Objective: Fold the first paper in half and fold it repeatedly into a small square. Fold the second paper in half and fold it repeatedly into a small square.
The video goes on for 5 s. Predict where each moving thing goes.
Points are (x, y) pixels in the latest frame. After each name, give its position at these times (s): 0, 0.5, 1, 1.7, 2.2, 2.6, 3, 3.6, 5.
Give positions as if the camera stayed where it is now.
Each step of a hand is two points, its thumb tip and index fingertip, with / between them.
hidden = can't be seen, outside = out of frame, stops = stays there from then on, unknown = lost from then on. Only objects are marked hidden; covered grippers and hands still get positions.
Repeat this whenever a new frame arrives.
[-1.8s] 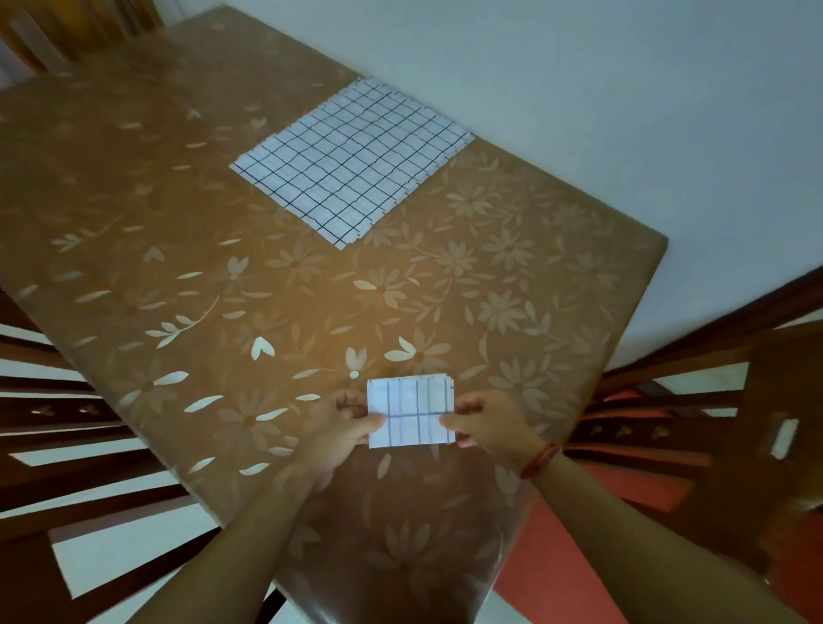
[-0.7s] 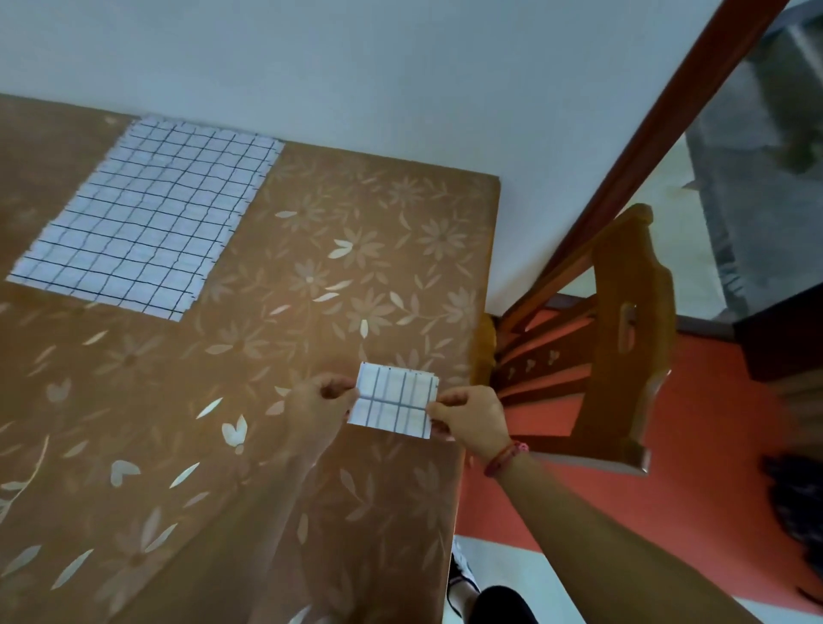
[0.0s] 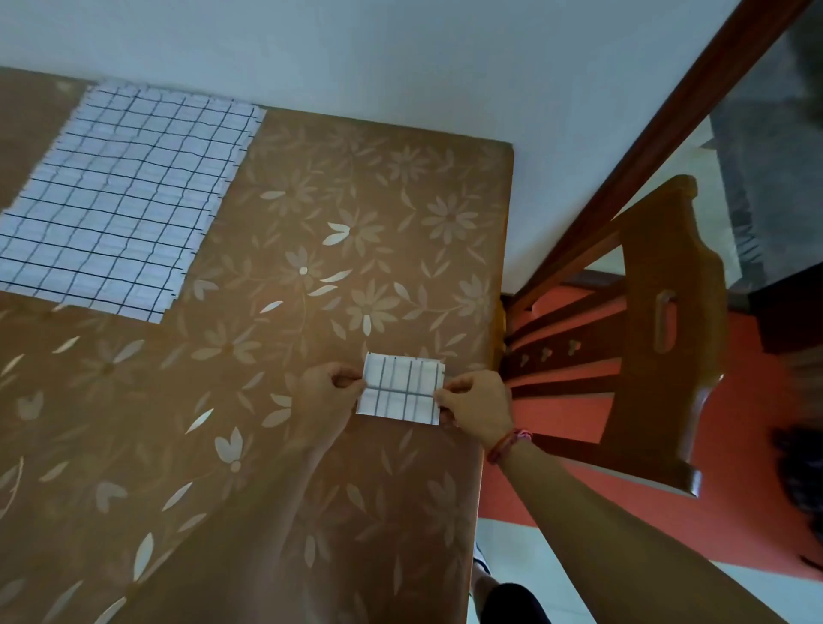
white grid-patterned paper: (401, 389) (386, 384) (428, 375) (398, 390) (400, 391) (400, 391) (401, 391) (368, 390) hidden
white grid-patterned paper: (126, 196) (126, 196) (126, 196) (126, 196) (126, 196) (126, 196) (126, 196) (126, 196) (139, 208)
left hand: (363, 381)/(367, 378) (360, 394)/(367, 359) (363, 399)/(367, 361) (359, 376)/(383, 363) (348, 392)/(362, 380) (351, 394)/(364, 382) (352, 392)/(365, 380) (264, 412)/(261, 383) (122, 307)/(111, 290)
right hand: (436, 395)/(436, 400) (398, 389)/(396, 360) (378, 394)/(379, 356) (433, 381)/(429, 352) (438, 381)/(419, 378) (442, 378)/(424, 380) (439, 382)/(420, 378) (360, 380)/(364, 346) (156, 311)/(141, 275)

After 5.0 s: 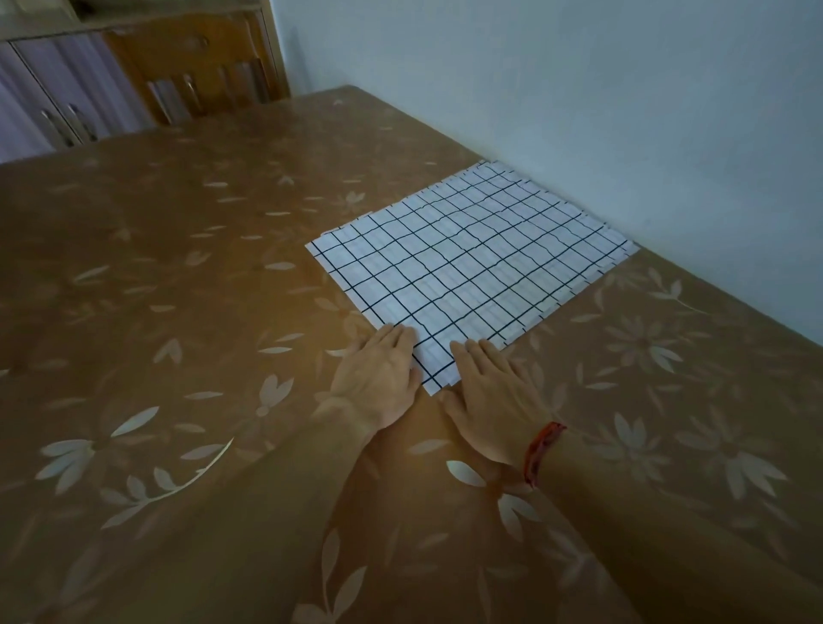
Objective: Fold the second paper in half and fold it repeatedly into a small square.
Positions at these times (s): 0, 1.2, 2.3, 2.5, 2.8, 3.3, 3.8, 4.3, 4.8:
white grid-patterned paper: (468, 266) (399, 456) outside outside outside outside outside outside outside
left hand: (418, 355)/(417, 330) outside/(208, 583) outside outside outside outside outside outside outside
right hand: (446, 383)/(453, 335) outside/(495, 617) outside outside outside (492, 622)/outside outside outside outside

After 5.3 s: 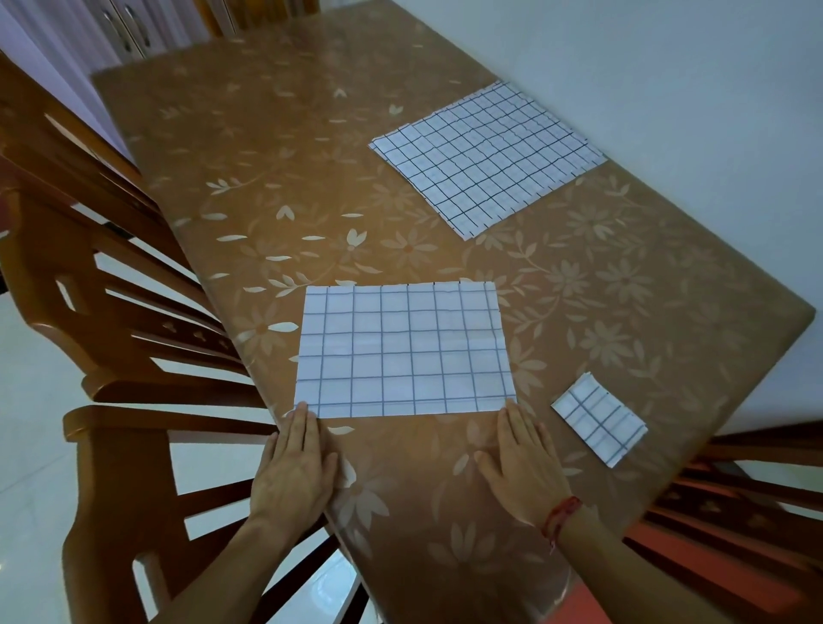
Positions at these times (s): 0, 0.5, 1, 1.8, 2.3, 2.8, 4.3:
white grid-patterned paper: (404, 349) (402, 347) (403, 346) (421, 336) (426, 343) (442, 390) (444, 365)
left hand: (331, 450)/(304, 426) (391, 405)/(382, 379) (397, 396)/(394, 374) (412, 396)/(410, 355) (408, 435)/(422, 387) (373, 474)/(429, 420) (377, 391)/(372, 369)
right hand: (482, 446)/(501, 403) (482, 361)/(495, 351) (488, 317)/(492, 326) (495, 338)/(501, 352) (474, 393)/(474, 387) (531, 407)/(532, 381) (491, 360)/(504, 341)

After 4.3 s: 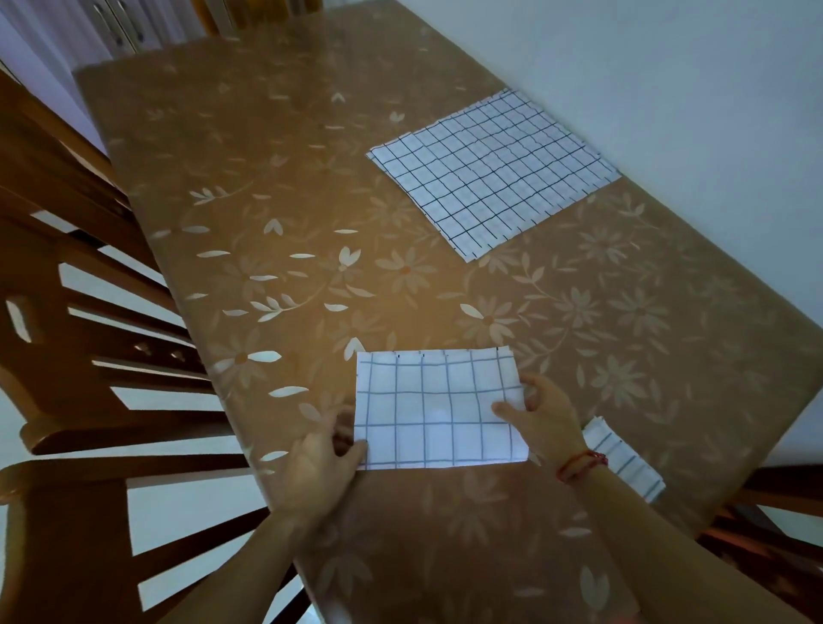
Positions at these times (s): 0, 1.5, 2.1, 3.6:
left hand: (365, 438)/(359, 412) (386, 518)/(379, 465) (386, 520)/(376, 465) (416, 475)/(412, 445)
right hand: (493, 403)/(507, 382) (398, 532)/(416, 460) (477, 512)/(508, 454) (488, 388)/(498, 399)

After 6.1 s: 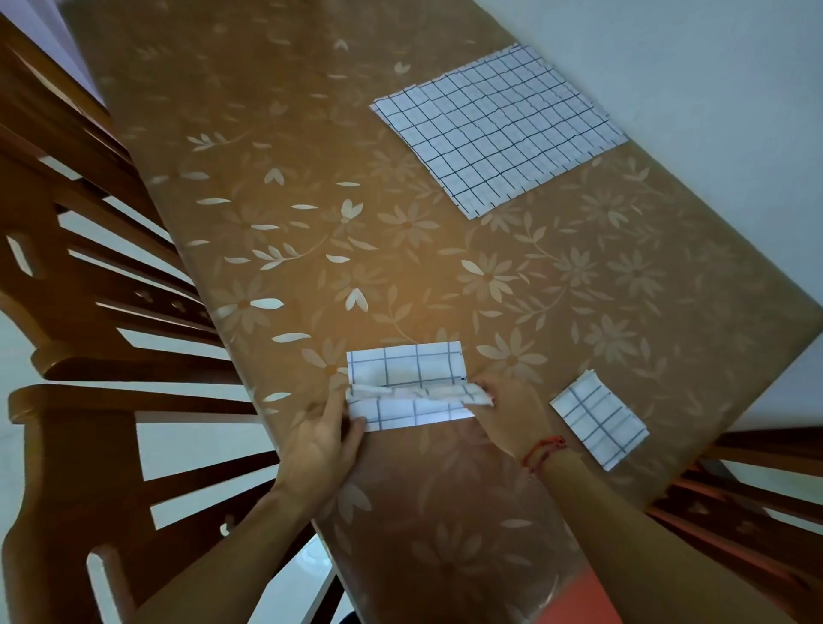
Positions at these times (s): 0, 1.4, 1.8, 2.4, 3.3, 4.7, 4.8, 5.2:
white grid-patterned paper: (409, 386) (416, 378) (398, 386) (405, 385) (406, 388) (428, 429) (427, 429) (423, 422)
left hand: (362, 414)/(354, 387) (353, 413)/(349, 370) (353, 418)/(348, 370) (353, 420)/(348, 371) (353, 418)/(350, 369) (396, 476)/(396, 452) (399, 467)/(396, 452) (390, 459)/(389, 440)
right hand: (470, 391)/(476, 402) (357, 408)/(365, 362) (429, 404)/(444, 351) (436, 398)/(429, 327) (437, 351)/(453, 361) (484, 477)/(465, 441) (482, 475)/(459, 442) (469, 447)/(456, 439)

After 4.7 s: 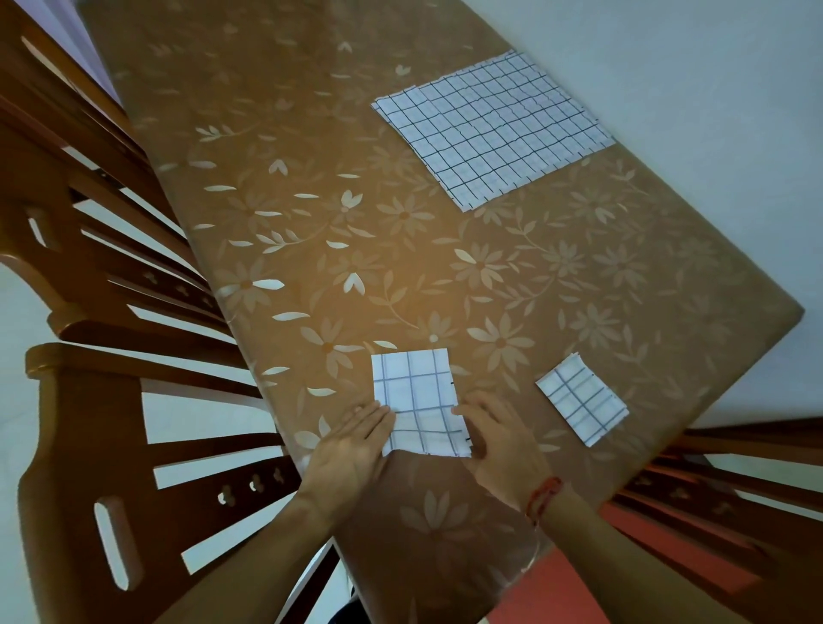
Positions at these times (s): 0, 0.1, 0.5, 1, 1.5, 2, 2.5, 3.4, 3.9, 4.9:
white grid-patterned paper: (419, 401) (419, 401) (415, 395) (413, 380) (412, 376) (412, 378) (399, 381) (409, 382) (409, 382) (401, 351)
left hand: (388, 443)/(388, 423) (390, 434)/(388, 423) (382, 428)/(382, 412) (378, 407)/(373, 372) (384, 394)/(373, 353) (377, 396)/(378, 358) (374, 400)/(378, 367) (372, 405)/(377, 365) (382, 386)/(391, 341) (383, 350)/(374, 345)
right hand: (471, 448)/(454, 414) (470, 447)/(448, 415) (458, 420)/(446, 412) (446, 385)/(454, 393) (444, 377)/(447, 362) (440, 377)/(445, 352) (420, 379)/(409, 346) (433, 395)/(438, 356) (428, 393)/(417, 345) (427, 349)/(450, 367)

